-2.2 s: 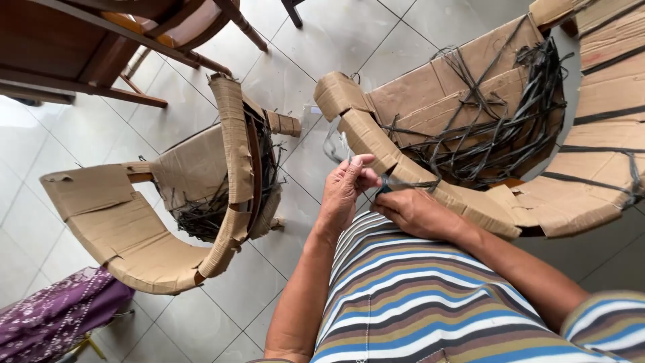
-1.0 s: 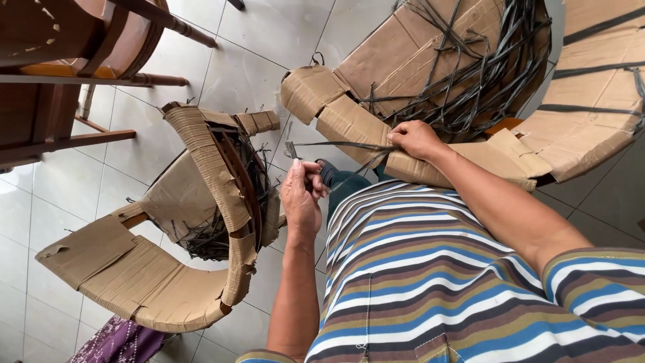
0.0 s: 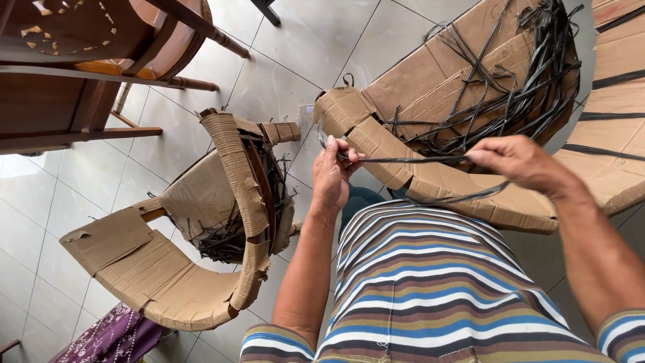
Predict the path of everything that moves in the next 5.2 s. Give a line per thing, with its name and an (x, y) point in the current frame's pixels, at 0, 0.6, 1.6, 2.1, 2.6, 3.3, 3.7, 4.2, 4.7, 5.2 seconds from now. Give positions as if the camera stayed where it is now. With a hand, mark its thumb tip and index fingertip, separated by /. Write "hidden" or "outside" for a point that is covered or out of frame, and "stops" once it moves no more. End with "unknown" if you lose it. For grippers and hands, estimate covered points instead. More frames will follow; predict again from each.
dark grey raffia string: (423, 159) (455, 129) (459, 109) (404, 153) (390, 133) (389, 115) (385, 120) (383, 120) (401, 107) (396, 130)
left hand: (330, 138)/(346, 146) (365, 147)/(366, 165) (313, 169)/(320, 174) (387, 145)/(350, 140) (351, 129)/(345, 136) (349, 165)/(358, 170) (335, 188)/(343, 194) (353, 177)/(359, 184) (347, 156)/(352, 167) (344, 188)/(348, 198)
right hand: (472, 156)/(463, 161) (562, 99)/(563, 94) (474, 113)/(467, 119) (412, 158)/(414, 161) (403, 139)/(402, 145) (388, 126)/(385, 130) (386, 127)/(380, 131) (382, 128)/(383, 136) (413, 111)/(416, 121) (410, 132)/(405, 145)

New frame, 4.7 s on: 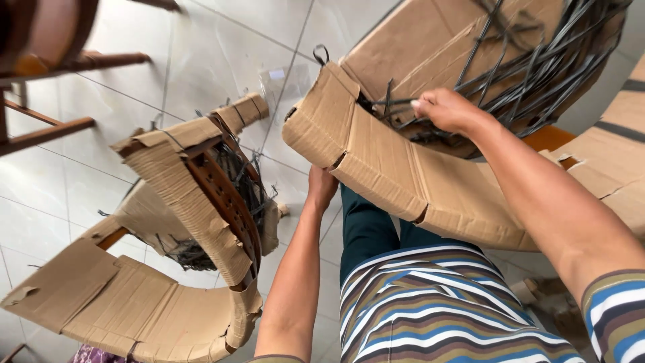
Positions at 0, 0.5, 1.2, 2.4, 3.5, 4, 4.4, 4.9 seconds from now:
dark grey raffia string: (398, 102) (402, 157) (390, 208) (382, 221) (384, 217) (382, 225) (357, 223) (369, 205)
left hand: (334, 171)/(342, 182) (339, 226)/(344, 234) (362, 235)/(365, 244) (356, 236)/(361, 231) (366, 244)/(377, 228) (368, 234)/(373, 229) (367, 230)/(372, 231) (363, 195)/(366, 198)
right hand: (416, 108)/(418, 119) (425, 172)/(418, 186) (391, 236)/(385, 239) (370, 263)/(370, 264) (366, 262)/(364, 264) (387, 258)/(382, 256) (369, 218)/(375, 222) (388, 213)/(381, 208)

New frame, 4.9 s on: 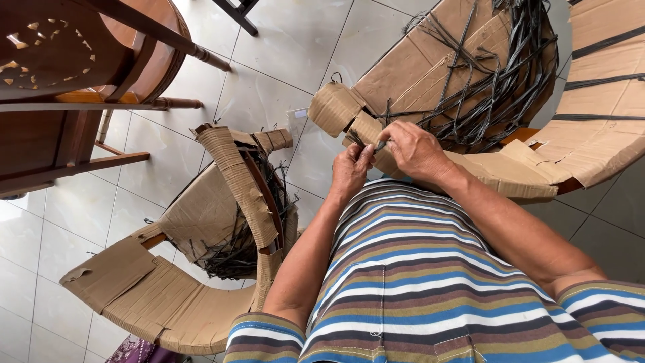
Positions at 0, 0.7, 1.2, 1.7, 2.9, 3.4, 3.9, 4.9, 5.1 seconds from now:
dark grey raffia string: (375, 147) (362, 149) (365, 160) (370, 166) (386, 141) (383, 127) (388, 140) (376, 133) (374, 133)
left hand: (371, 146)/(373, 152) (361, 140)/(367, 154) (354, 146)/(359, 154) (381, 171)/(373, 174) (359, 135)/(369, 136) (385, 144)/(388, 134) (390, 141)/(388, 138) (379, 135)/(383, 140) (378, 135)/(380, 141)
right hand: (388, 141)/(382, 140) (368, 153)/(366, 150) (371, 164)/(380, 165) (369, 155)/(376, 160) (399, 130)/(403, 141) (391, 133)/(396, 139) (385, 132)/(379, 136) (386, 142)/(381, 135) (386, 142)/(384, 141)

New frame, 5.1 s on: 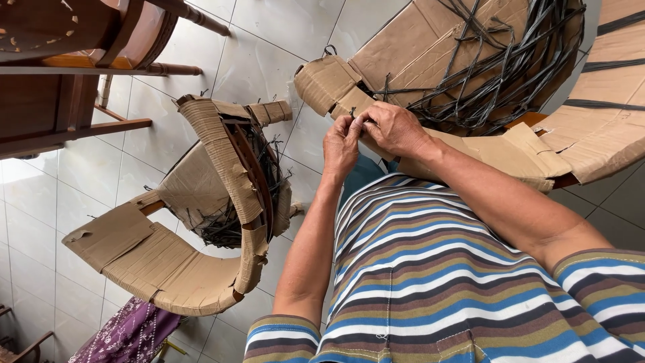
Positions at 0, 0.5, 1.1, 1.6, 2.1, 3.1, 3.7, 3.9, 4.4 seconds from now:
dark grey raffia string: (355, 115) (368, 120) (368, 121) (365, 126) (362, 127) (360, 117) (356, 118) (342, 119) (342, 111)
left hand: (358, 117)/(362, 124) (358, 133)/(354, 125) (343, 141)/(347, 145) (332, 134)/(341, 137) (356, 142)/(358, 147) (363, 122)/(364, 119) (361, 126)/(362, 124) (353, 118)/(356, 119) (355, 131)/(337, 118)
right hand: (366, 125)/(364, 124) (377, 107)/(377, 108) (346, 147)/(340, 151) (388, 99)/(386, 104) (374, 93)/(372, 97) (357, 115)/(354, 114) (362, 119)/(359, 122) (361, 120)/(355, 125) (352, 120)/(353, 121)

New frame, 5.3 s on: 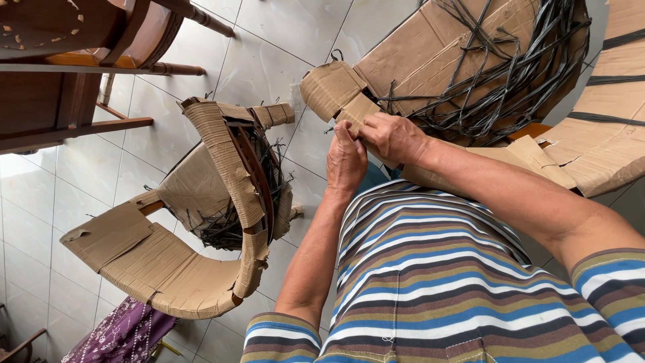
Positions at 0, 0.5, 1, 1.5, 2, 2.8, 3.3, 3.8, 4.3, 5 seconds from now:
dark grey raffia string: (355, 137) (360, 136) (361, 136) (368, 137) (371, 122) stops
dark grey raffia string: hidden hidden hidden hidden hidden hidden (395, 103) (394, 202) (419, 208) (595, 161)
left hand: (356, 142)/(349, 126) (356, 139)/(356, 138) (360, 141)/(359, 137) (357, 156)/(356, 152) (379, 95)/(378, 94) (375, 94)/(378, 89) (374, 111)/(382, 70) (347, 201)/(341, 207) (331, 201)/(329, 203) (467, 176)/(462, 178)
right hand: (363, 136)/(367, 136) (365, 133)/(366, 141) (365, 131)/(364, 137) (384, 119)/(389, 127) (421, 137)/(417, 139) (453, 113)/(459, 105) (408, 124)/(401, 118) (402, 204)/(402, 208) (505, 215)/(500, 218) (472, 181)/(465, 148)

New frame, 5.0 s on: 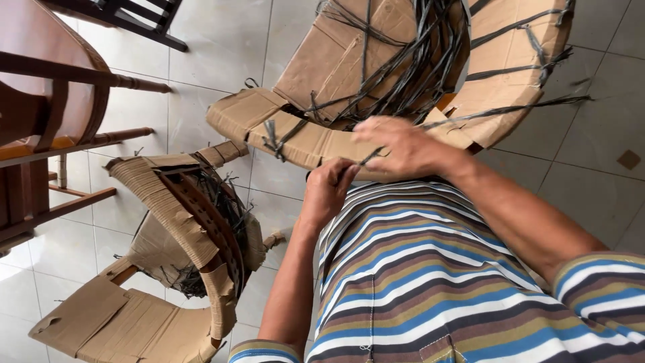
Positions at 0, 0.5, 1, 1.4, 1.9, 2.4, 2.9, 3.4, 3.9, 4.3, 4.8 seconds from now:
dark grey raffia string: (453, 119) (384, 77) (455, 100) (354, 128) (352, 117) (370, 125) (362, 152) (357, 165) (355, 175) (357, 161) (352, 167)
left hand: (357, 163)/(357, 166) (302, 163)/(309, 168) (328, 175)/(332, 176) (338, 177)/(340, 177) (336, 182)/(335, 179) (341, 198)/(344, 210) (354, 176)/(361, 177) (358, 179)/(363, 174) (353, 177)/(356, 170) (349, 167)/(355, 172) (339, 161)/(350, 171)
right hand: (366, 167)/(351, 139) (399, 75)/(393, 86) (368, 124)/(365, 128) (364, 129)/(361, 137) (364, 112)/(371, 116) (387, 122)/(389, 132) (375, 165)/(373, 168) (354, 171)/(360, 179) (351, 163)/(355, 167) (363, 155)/(365, 155) (357, 167)/(360, 165)

